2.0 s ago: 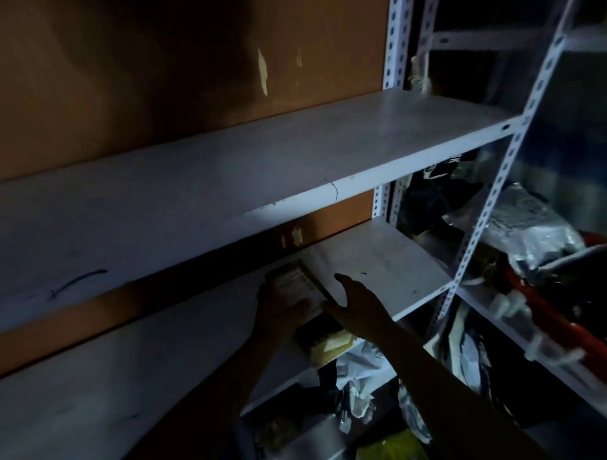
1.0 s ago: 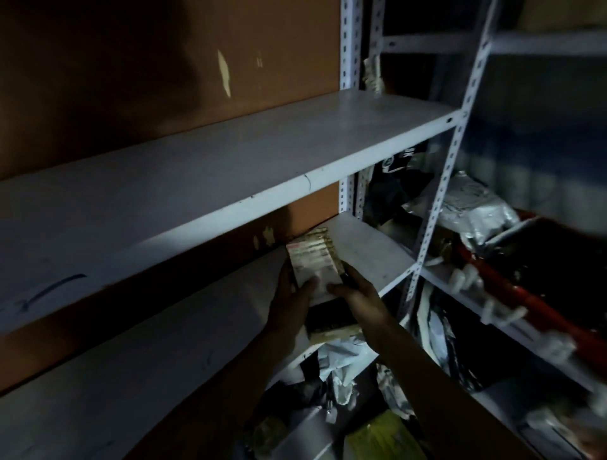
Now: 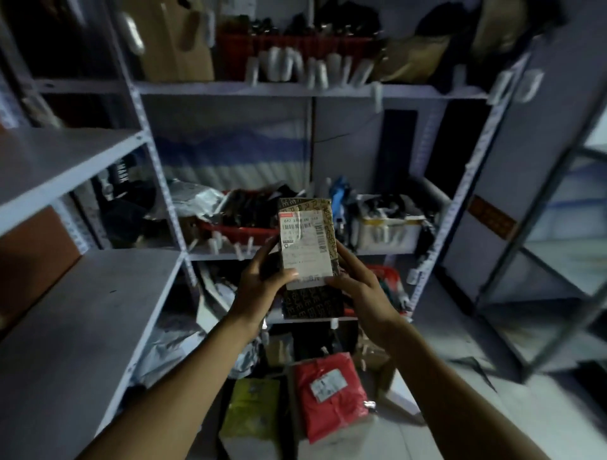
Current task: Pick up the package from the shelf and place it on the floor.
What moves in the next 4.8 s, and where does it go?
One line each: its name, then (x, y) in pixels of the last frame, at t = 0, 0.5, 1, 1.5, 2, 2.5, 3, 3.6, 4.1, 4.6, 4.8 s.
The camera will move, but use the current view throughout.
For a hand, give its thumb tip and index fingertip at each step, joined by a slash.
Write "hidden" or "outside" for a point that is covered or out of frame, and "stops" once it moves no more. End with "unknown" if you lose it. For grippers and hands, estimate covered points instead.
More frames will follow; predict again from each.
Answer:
patterned cardboard box with label: (309, 257) (570, 285) outside outside outside outside outside outside outside outside outside
left hand: (300, 272)/(290, 239) (552, 299)/(533, 256) outside outside outside outside outside outside outside outside outside
right hand: (327, 282)/(328, 242) (591, 323)/(603, 273) outside outside outside outside outside unknown

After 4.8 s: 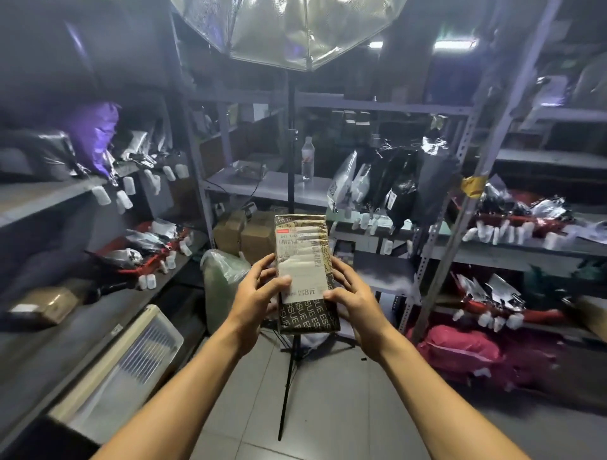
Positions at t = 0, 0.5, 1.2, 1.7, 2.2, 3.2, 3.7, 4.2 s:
patterned cardboard box with label: (305, 272) (326, 224) (299, 216) (210, 215) (140, 229) (96, 235) (30, 274) outside
left hand: (292, 280)/(282, 255) (324, 227)/(300, 217) (298, 218)/(275, 212) (203, 220)/(190, 215) (129, 234)/(118, 230) (88, 247)/(64, 242) (23, 292)/outside outside
right hand: (325, 296)/(322, 258) (344, 239)/(336, 212) (315, 226)/(306, 206) (228, 224)/(220, 205) (159, 239)/(150, 220) (124, 233)/(97, 220) (66, 269)/(32, 258) outside

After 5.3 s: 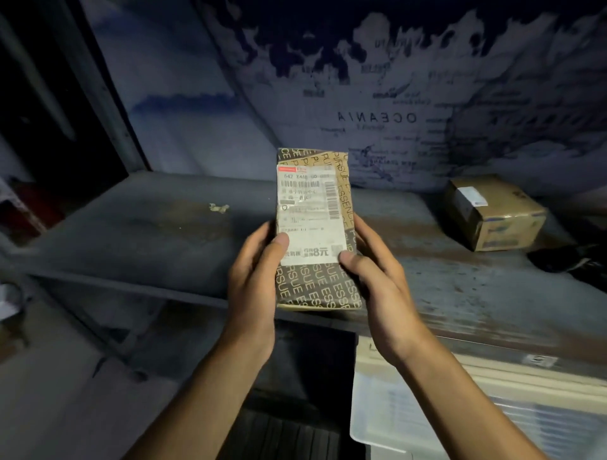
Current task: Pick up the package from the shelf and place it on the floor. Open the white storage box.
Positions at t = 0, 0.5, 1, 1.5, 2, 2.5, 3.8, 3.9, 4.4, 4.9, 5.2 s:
patterned cardboard box with label: (315, 229) (319, 274) (303, 437) outside (266, 443) (282, 354) (273, 362) stops
left hand: (284, 238)/(288, 221) (294, 302)/(293, 273) outside/(263, 441) outside outside/(246, 442) (267, 361)/(267, 353) (262, 365)/(267, 362) (262, 365)/(267, 361) (251, 384)/(243, 354) (310, 457)/(307, 415) outside/(357, 433)
right hand: (339, 260)/(345, 218) (343, 313)/(348, 264) outside/(343, 431) outside outside/(284, 430) (289, 366)/(293, 352) (279, 378)/(276, 364) (279, 377)/(278, 363) (263, 407)/(263, 371) outside/(372, 449) outside

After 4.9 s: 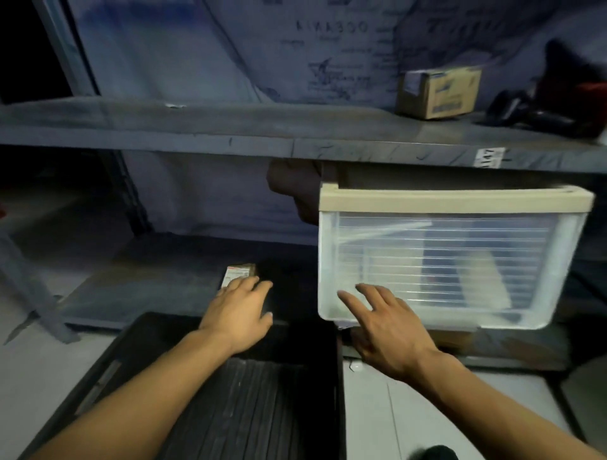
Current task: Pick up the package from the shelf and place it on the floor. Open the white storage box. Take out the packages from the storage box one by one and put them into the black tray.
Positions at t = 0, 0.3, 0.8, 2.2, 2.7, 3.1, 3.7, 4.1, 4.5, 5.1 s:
translucent lid of white storage box: (448, 269) (448, 269) (408, 264) (442, 254) (435, 244) (437, 235) (424, 220) (420, 214) hidden hidden
small white plastic pouch: (394, 273) (394, 273) (394, 273) (394, 273) (394, 273) (394, 273) (394, 273) (394, 273) (402, 266) (413, 268)
left hand: (274, 308)/(270, 275) (333, 325)/(326, 292) (342, 331)/(346, 333) (371, 288)/(375, 289) (362, 279)/(364, 281) (368, 272)/(370, 274) (363, 236)/(365, 239) (359, 227)/(358, 225) (374, 279)/(376, 277) (379, 275)/(370, 269)
right hand: (351, 328)/(341, 285) (442, 360)/(428, 318) (439, 325)/(435, 323) (510, 314)/(495, 288) (486, 304)/(479, 281) (502, 290)/(491, 266) (476, 251)/(471, 235) (461, 253)/(451, 235) (417, 273)/(422, 260) (422, 275)/(421, 272)

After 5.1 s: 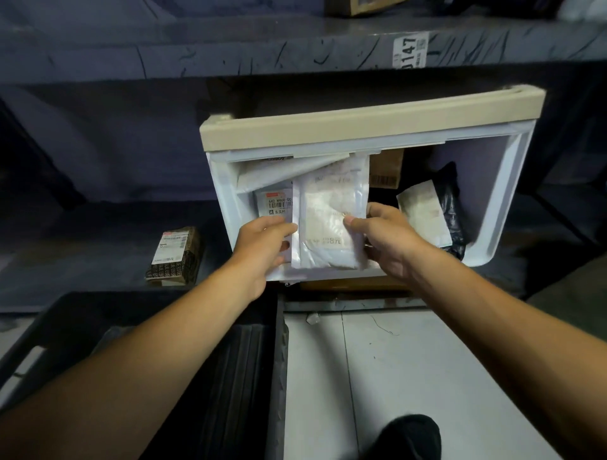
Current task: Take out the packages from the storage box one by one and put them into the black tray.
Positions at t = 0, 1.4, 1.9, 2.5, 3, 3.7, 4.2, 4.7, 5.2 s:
small white plastic pouch: (329, 212) (83, 390) (158, 306) (137, 281) (182, 301) (215, 347) (249, 351) (243, 356) (248, 363)
left hand: (295, 225)/(288, 218) (237, 279)/(221, 257) (168, 272)/(183, 253) (218, 286)/(220, 255) (142, 277)/(175, 285) (181, 350)/(187, 345) (223, 364)/(230, 355) (217, 351)/(224, 341) (192, 350)/(190, 297)
right hand: (345, 220)/(343, 216) (216, 301)/(198, 287) (265, 270)/(281, 244) (210, 285)/(192, 299) (242, 292)/(255, 267) (240, 351)/(236, 349) (230, 358)/(238, 356) (230, 346)/(241, 327) (259, 344)/(262, 311)

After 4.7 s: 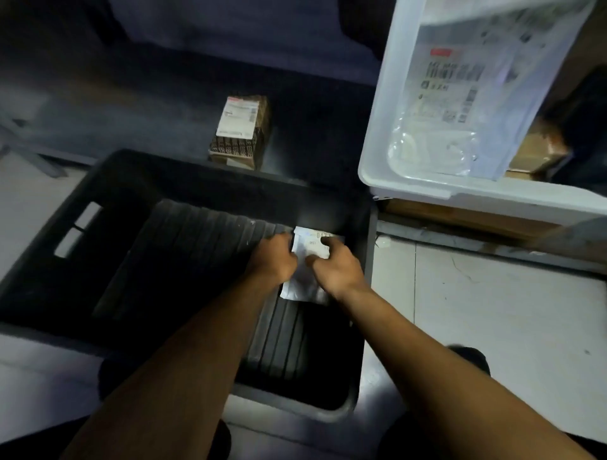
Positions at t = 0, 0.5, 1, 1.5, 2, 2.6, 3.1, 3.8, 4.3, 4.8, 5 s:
white bubble mailer: (474, 8) (474, 8) (474, 8) (495, 9) outside (479, 186) (520, 203) (460, 186) (472, 155) (369, 196) (319, 213)
left hand: (290, 255)/(295, 246) (307, 261)/(307, 189) (419, 191)/(424, 113) (402, 167)/(415, 113) (425, 124)/(443, 133) (409, 195)/(409, 146) unknown
right hand: (312, 255)/(321, 236) (406, 278)/(405, 232) (557, 103)/(552, 99) outside outside outside (584, 341)/(588, 262) (585, 276)/(572, 218) (522, 354)/(569, 312) (450, 289)/(512, 177) (436, 274)/(453, 226)

